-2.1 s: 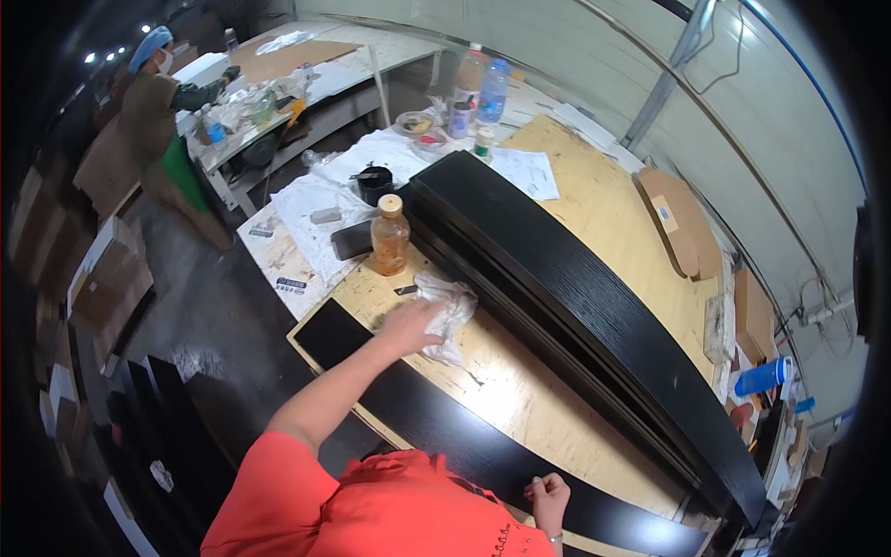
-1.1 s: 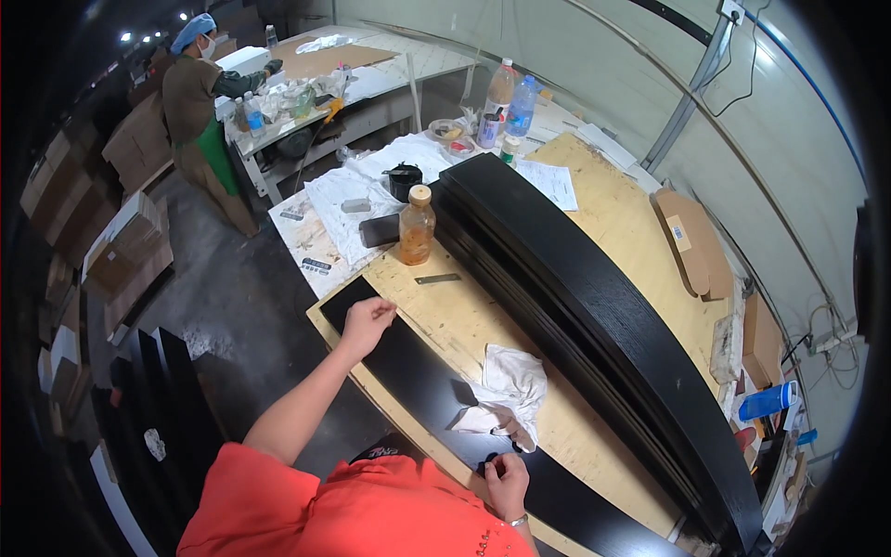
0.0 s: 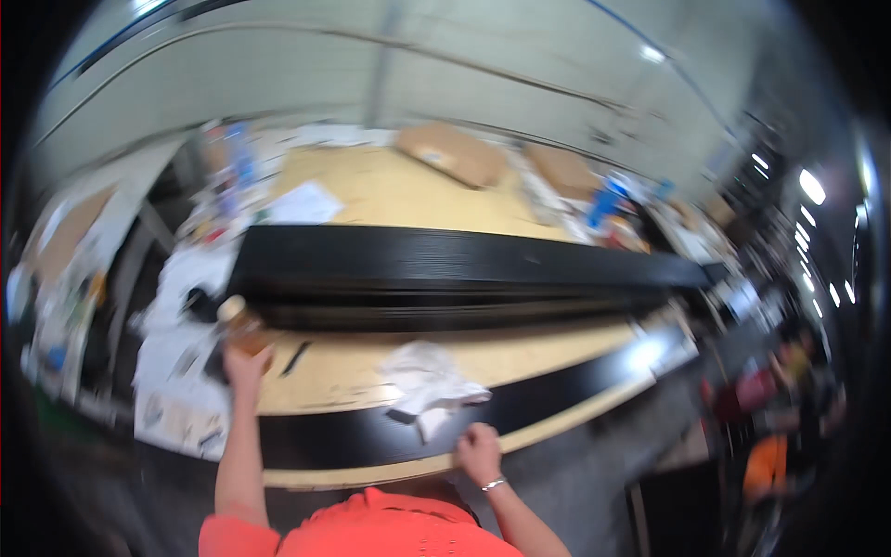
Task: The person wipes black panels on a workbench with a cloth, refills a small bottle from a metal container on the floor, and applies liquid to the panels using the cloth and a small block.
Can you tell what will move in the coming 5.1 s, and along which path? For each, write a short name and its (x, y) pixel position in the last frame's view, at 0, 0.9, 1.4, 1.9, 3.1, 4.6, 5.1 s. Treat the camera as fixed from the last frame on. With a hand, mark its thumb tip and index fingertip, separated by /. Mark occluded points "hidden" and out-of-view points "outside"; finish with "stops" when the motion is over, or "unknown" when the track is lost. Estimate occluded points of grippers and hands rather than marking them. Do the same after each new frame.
small amber plastic bottle: (244, 330) (377, 474) (368, 432) (358, 427) hidden (497, 487) (624, 496)
cream bottle cap: (232, 308) (405, 478) (380, 447) (355, 412) (334, 450) hidden hidden
left hand: (270, 351)/(250, 334) (379, 488)/(372, 448) (348, 451)/(337, 408) (376, 451)/(355, 391) (340, 463)/(351, 437) (304, 377)/(298, 349) (577, 483)/(592, 463)
right hand: (464, 437)/(469, 437) (385, 482)/(413, 478) (424, 397)/(427, 417) (367, 410)/(388, 414) (342, 468)/(340, 439) (480, 498)/(494, 477) (610, 500)/(622, 486)

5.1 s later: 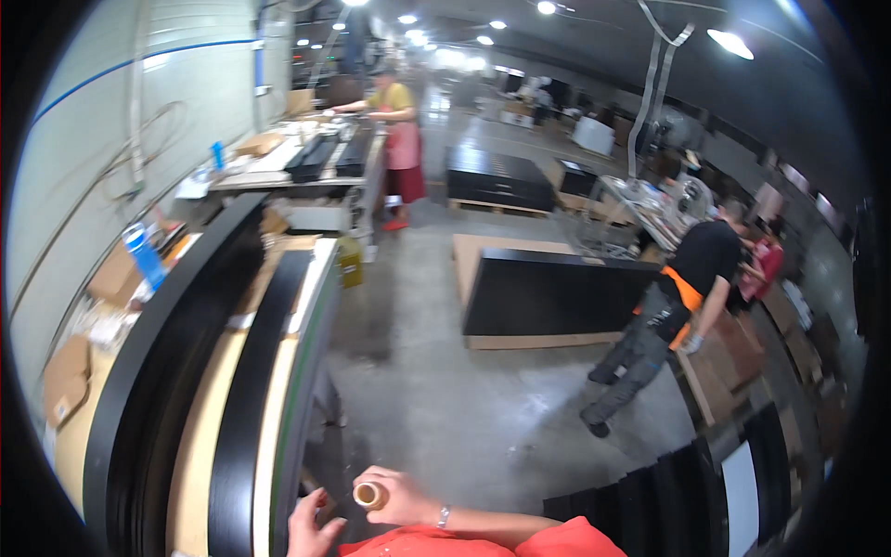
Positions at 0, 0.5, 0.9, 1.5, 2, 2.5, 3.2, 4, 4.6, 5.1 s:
small amber plastic bottle: (370, 494) (435, 303) (414, 219) (411, 168) (364, 159) (346, 165) (337, 223) (330, 292) (322, 319) (328, 314)
left hand: (336, 521)/(320, 495) (408, 414)/(404, 386) (395, 311)/(388, 291) (416, 252)/(399, 245) (383, 220)/(366, 220) (373, 211)/(354, 216) (367, 249)/(354, 262) (353, 311)/(346, 325) (333, 346)/(328, 357) (347, 338)/(343, 344)
right hand: (370, 508)/(359, 487) (389, 384)/(394, 355) (432, 313)/(437, 310) (439, 263)/(439, 263) (388, 246)/(386, 247) (377, 223)/(376, 226) (371, 222)/(366, 222) (367, 218)/(362, 218) unknown

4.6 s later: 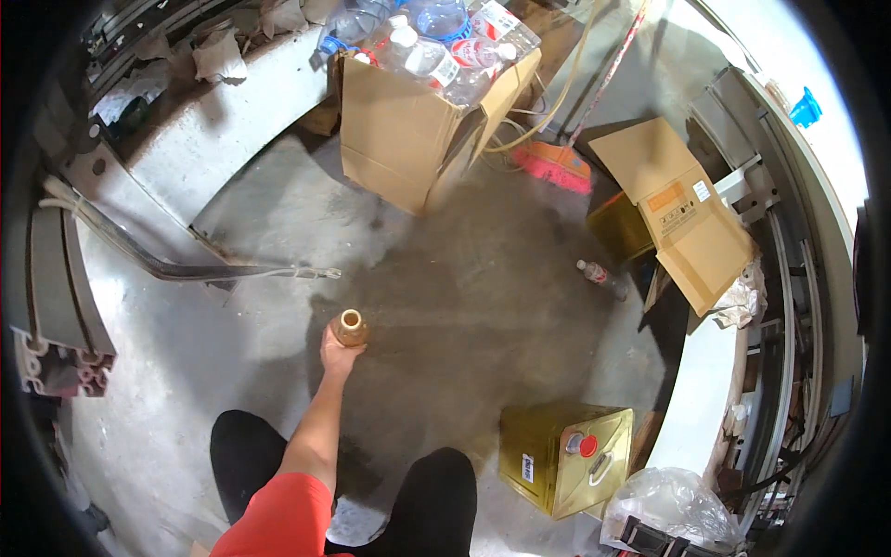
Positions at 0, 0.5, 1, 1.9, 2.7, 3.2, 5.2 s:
gold square metal can: (568, 457) (568, 457) (568, 457) (568, 457) (568, 457) (577, 447) (491, 430)
red can cap: (589, 446) (589, 446) (585, 441) hidden (574, 434) (574, 434) (458, 380)
left hand: (366, 345)/(341, 320) (376, 385)/(367, 369) (572, 476)/(589, 464) (578, 442)/(581, 438) (581, 464)/(589, 455) (593, 465)/(595, 461) (486, 438)/(486, 430)

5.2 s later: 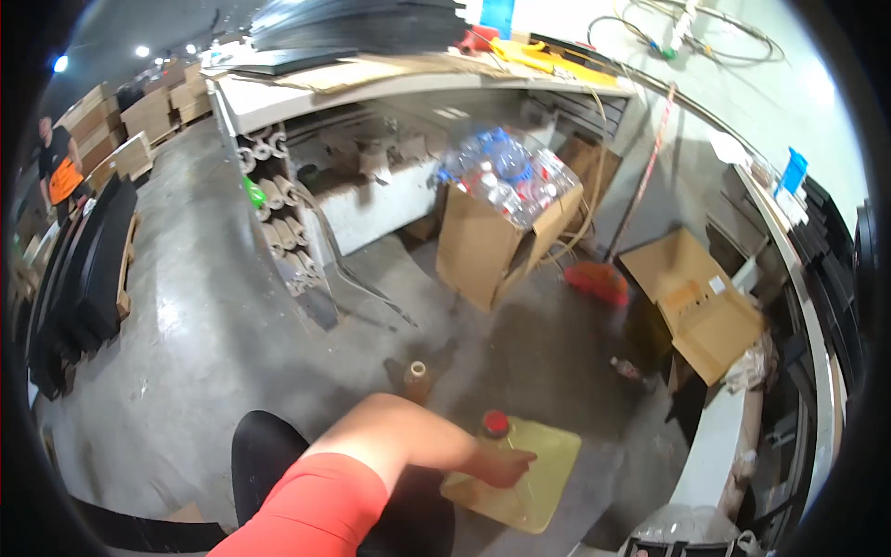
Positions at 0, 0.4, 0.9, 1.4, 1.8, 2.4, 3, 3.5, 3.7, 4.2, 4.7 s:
small amber plastic bottle: (418, 382) (418, 382) (418, 382) (418, 382) (418, 382) (418, 382) (418, 382) (418, 382) (410, 380) (395, 394) (390, 396)
gold square metal can: (515, 471) (521, 445) stops
red can cap: (496, 422) (482, 421) (490, 411) (503, 396) (263, 65) (269, 81) (269, 81) hidden hidden hidden hidden
left hand: (510, 480)/(511, 475) (506, 458)/(504, 456) (484, 433)/(489, 429) (504, 413)/(508, 394) (283, 72)/(277, 50) (517, 412)/(517, 406) (530, 443)/(534, 437) (493, 391)/(496, 385) (411, 379)/(412, 362) (390, 397)/(394, 380) (382, 406)/(391, 383)
right hand: outside/(647, 551) outside/(637, 554) outside outside/(638, 553) outside/(636, 555) outside/(649, 538) outside/(660, 542) outside/(676, 541) outside (510, 477)/(516, 474) (506, 448)/(515, 450)

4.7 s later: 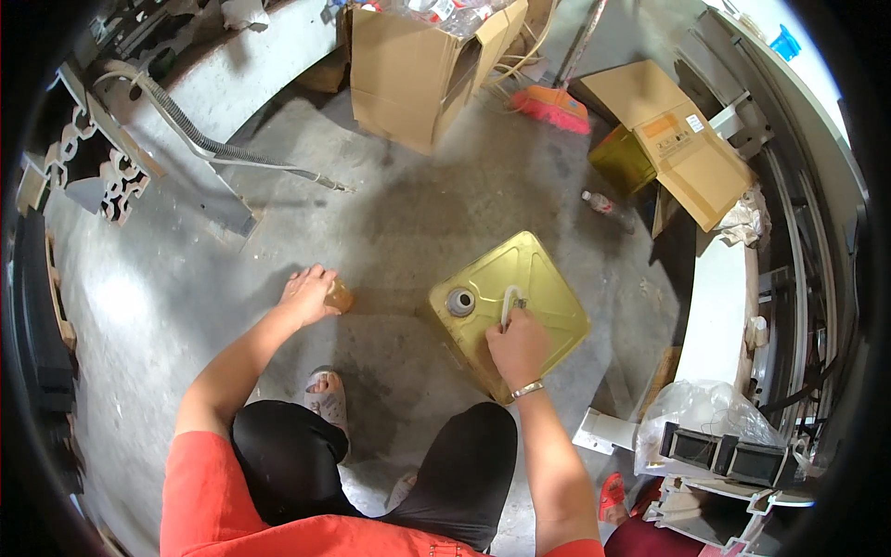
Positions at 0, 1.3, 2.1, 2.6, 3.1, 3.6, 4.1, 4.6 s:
gold square metal can: (511, 312) (505, 325) (456, 372) (432, 410) (425, 386) (420, 379) (407, 369) (410, 371)
left hand: (332, 309)/(334, 276) (534, 308)/(525, 315) (493, 391)/(480, 387) (480, 447)/(451, 439) (435, 414)/(411, 413) (416, 391)/(397, 390) (401, 358)/(381, 363) (403, 361)/(386, 366)
right hand: (498, 325)/(509, 325) (557, 398)/(554, 394) (505, 377)/(501, 377) (487, 379)/(479, 382) (534, 380)/(511, 381) (532, 379)/(513, 389) (517, 385)/(502, 397) (502, 414)/(487, 417)

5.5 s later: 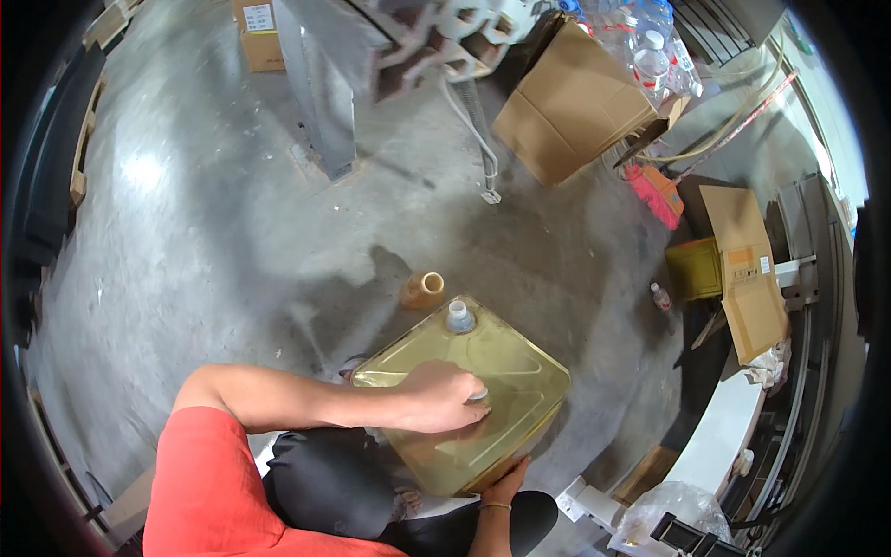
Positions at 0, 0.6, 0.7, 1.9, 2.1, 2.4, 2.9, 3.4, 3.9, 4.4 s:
gold square metal can: (461, 395) (465, 392) (467, 391) (472, 388) (472, 388) (473, 388) (475, 389) (471, 385) (481, 388) (482, 386)
left hand: (482, 410)/(461, 405) (480, 397)/(457, 393) (483, 393)/(457, 389) (487, 378)/(458, 377) stops
right hand: (531, 457)/(514, 446) (544, 452)/(529, 442) (547, 450)/(532, 440) (562, 448)/(545, 438) stops

